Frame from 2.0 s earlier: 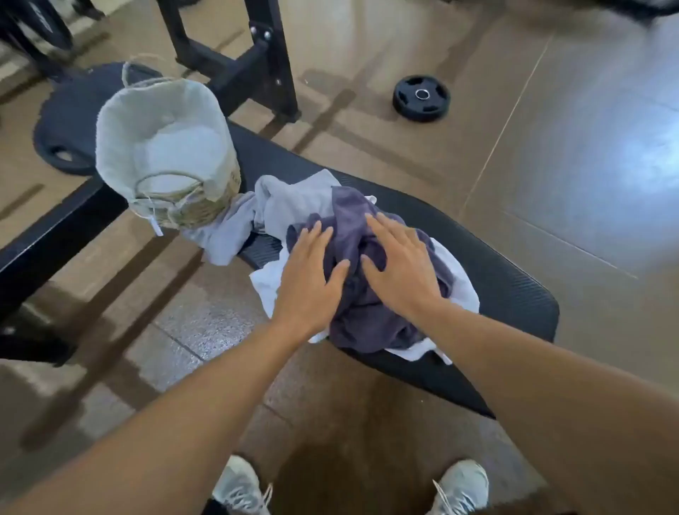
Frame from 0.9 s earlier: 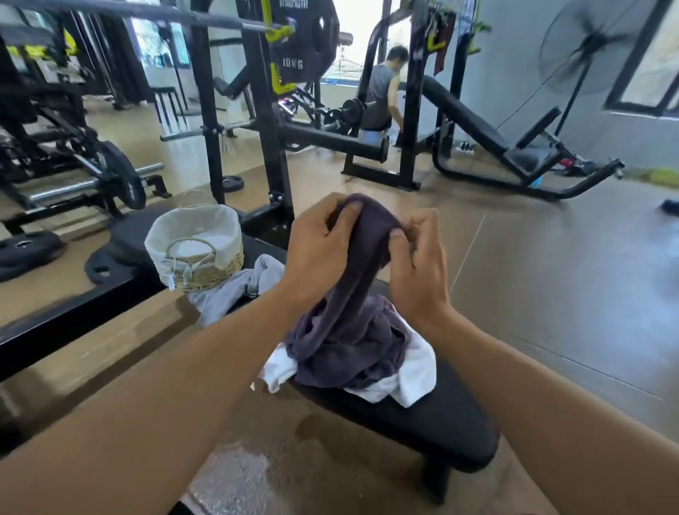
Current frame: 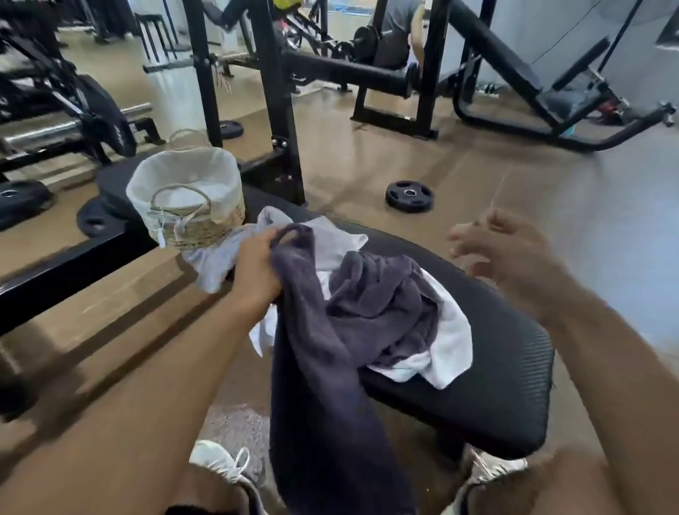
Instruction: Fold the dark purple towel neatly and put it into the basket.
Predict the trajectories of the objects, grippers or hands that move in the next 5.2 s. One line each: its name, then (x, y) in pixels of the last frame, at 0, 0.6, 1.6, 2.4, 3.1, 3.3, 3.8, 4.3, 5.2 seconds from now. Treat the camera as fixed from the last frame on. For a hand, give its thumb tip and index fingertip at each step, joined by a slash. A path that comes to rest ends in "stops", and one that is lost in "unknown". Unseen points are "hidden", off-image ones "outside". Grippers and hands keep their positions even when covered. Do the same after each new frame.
dark purple towel: (324, 393) (322, 301) (345, 352) (342, 343) (373, 351) (372, 353) (354, 323) (350, 349) (352, 342)
left hand: (290, 243)/(293, 258) (319, 229)/(333, 232) (358, 287)/(344, 298) (336, 276)/(333, 266) (340, 274)/(331, 241) (352, 289)/(350, 271) (278, 249)/(272, 240) (336, 284)/(332, 282) (333, 282)/(337, 279)
right hand: (458, 232)/(488, 237) (338, 304)/(346, 302) (347, 311)/(379, 286) (344, 312)/(350, 300) (357, 275)/(354, 274) (358, 283)/(346, 272) (395, 271)/(396, 269) (370, 308)/(345, 273) (344, 281)/(350, 278)

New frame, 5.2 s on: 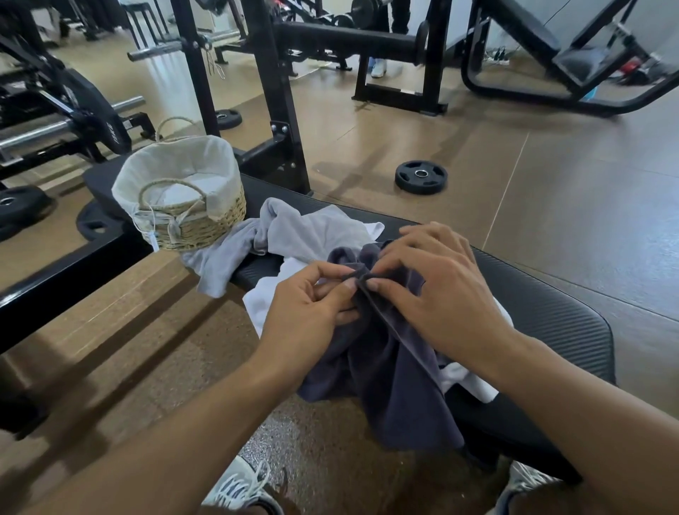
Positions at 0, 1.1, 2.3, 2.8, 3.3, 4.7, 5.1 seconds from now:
dark purple towel: (382, 356) (390, 366) (336, 342) (458, 349) (424, 326) (425, 382) (420, 378)
left hand: (353, 282)/(358, 278) (367, 281)/(368, 282) (218, 275)/(216, 281) (286, 263)/(288, 271) (313, 215)/(315, 218) (376, 280)/(376, 277) (370, 283)/(372, 281)
right hand: (367, 280)/(374, 276) (373, 282)/(384, 283) (451, 287)/(445, 266) (546, 208)/(520, 211) (528, 202)/(522, 201) (383, 287)/(385, 268) (398, 298)/(379, 278)

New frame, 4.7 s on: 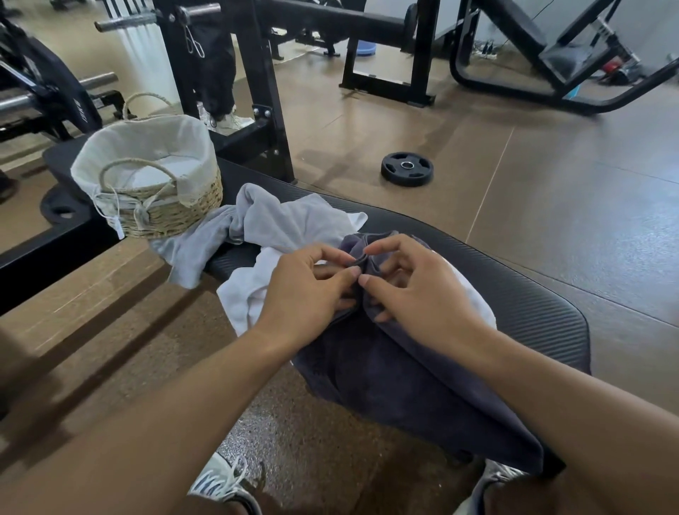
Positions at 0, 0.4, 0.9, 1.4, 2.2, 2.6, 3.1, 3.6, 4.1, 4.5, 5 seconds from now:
dark purple towel: (403, 377) (398, 373) (401, 377) (401, 378) (404, 373) (363, 360) (342, 347) (335, 375) (384, 346) (432, 356) (430, 332)
left hand: (355, 270)/(355, 267) (349, 273)/(351, 272) (346, 279)/(349, 274) (352, 283)/(353, 274) (369, 291)/(364, 284) (314, 272)/(312, 265) (296, 276)/(291, 264) (346, 306)/(327, 292) (347, 362)/(337, 342) (344, 367)/(342, 359) (328, 278)/(320, 294)
right hand: (362, 278)/(364, 258) (377, 290)/(359, 268) (366, 275)/(366, 274) (364, 278)/(365, 276) (391, 276)/(365, 242) (369, 305)/(393, 288) (390, 308)/(407, 292) (335, 316)/(344, 304) (436, 254)/(438, 255) (512, 247)/(516, 253) (537, 279)/(529, 287)

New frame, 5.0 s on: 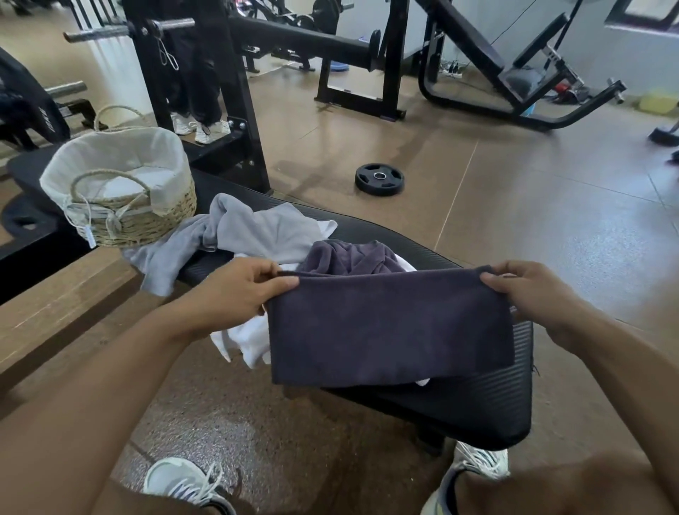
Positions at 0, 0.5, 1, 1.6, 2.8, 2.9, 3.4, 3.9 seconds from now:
dark purple towel: (390, 327) (357, 324) (338, 335) (338, 338) (367, 334) (363, 333) (374, 322) (388, 345)
left hand: (296, 280)/(289, 296) (317, 263)/(312, 263) (301, 275)/(301, 275) (296, 288)/(306, 283) (285, 304)/(283, 288) (274, 302)/(279, 287) (274, 271)/(277, 281) (290, 296)/(288, 297)
right hand: (482, 277)/(476, 284) (363, 283)/(364, 270) (311, 290)/(321, 285) (320, 287)/(316, 280) (373, 294)/(386, 284) (379, 292)/(395, 283) (458, 291)/(468, 290) (464, 307)/(468, 302)

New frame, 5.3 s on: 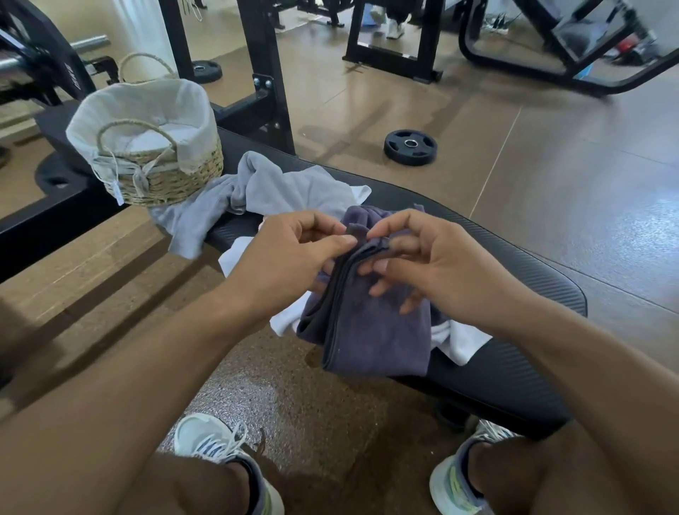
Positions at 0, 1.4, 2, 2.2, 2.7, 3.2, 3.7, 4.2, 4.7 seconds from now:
dark purple towel: (373, 313) (416, 313) (418, 323) (416, 324) (411, 321) (429, 404) (399, 310) (405, 267) (390, 281)
left hand: (352, 239)/(348, 242) (387, 278)/(381, 258) (401, 282)/(381, 258) (403, 283)/(382, 263) (391, 292)/(374, 269) (396, 358)/(394, 341) (399, 249)/(391, 230) (362, 253)/(361, 233) (342, 257)/(353, 249)
right hand: (377, 263)/(372, 242) (454, 297)/(445, 240) (413, 287)/(404, 265) (399, 287)/(405, 270) (396, 284)/(410, 260) (460, 380)/(478, 347) (430, 298)/(433, 274) (427, 240)/(426, 220) (410, 303)/(420, 270)

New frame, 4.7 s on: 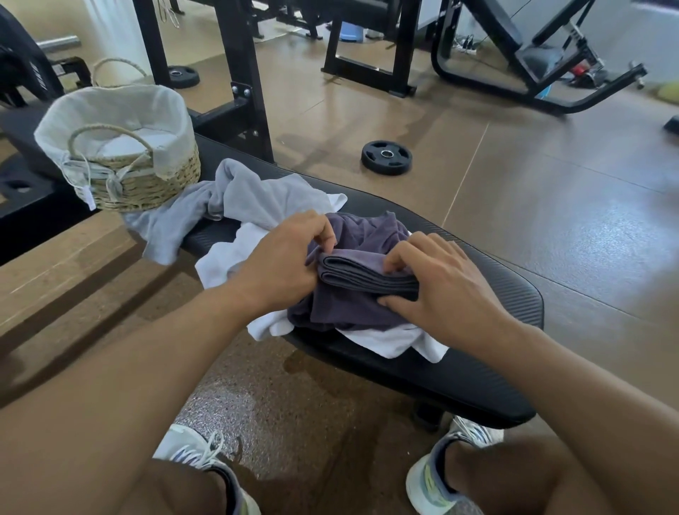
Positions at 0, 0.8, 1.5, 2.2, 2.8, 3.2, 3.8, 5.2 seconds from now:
dark purple towel: (363, 285) (370, 294) (367, 278) (361, 286) (334, 252) (296, 226) (257, 189) (191, 197)
wicker basket with white liner: (119, 150) (119, 150) (119, 150) (119, 150) (119, 150) (119, 150) (155, 144) (189, 175)
left hand: (318, 262)/(327, 254) (339, 322)/(352, 289) (337, 272)/(332, 252) (346, 289)/(325, 262) (316, 266)/(304, 235) (194, 175)/(154, 123) (186, 169)/(153, 183) (200, 206)/(134, 163)
right hand: (382, 305)/(390, 274) (407, 309)/(402, 293) (387, 304)/(392, 270) (382, 316)/(406, 284) (346, 275)/(351, 241) (302, 243)/(312, 220) (269, 197)/(276, 177) (211, 199)/(223, 201)

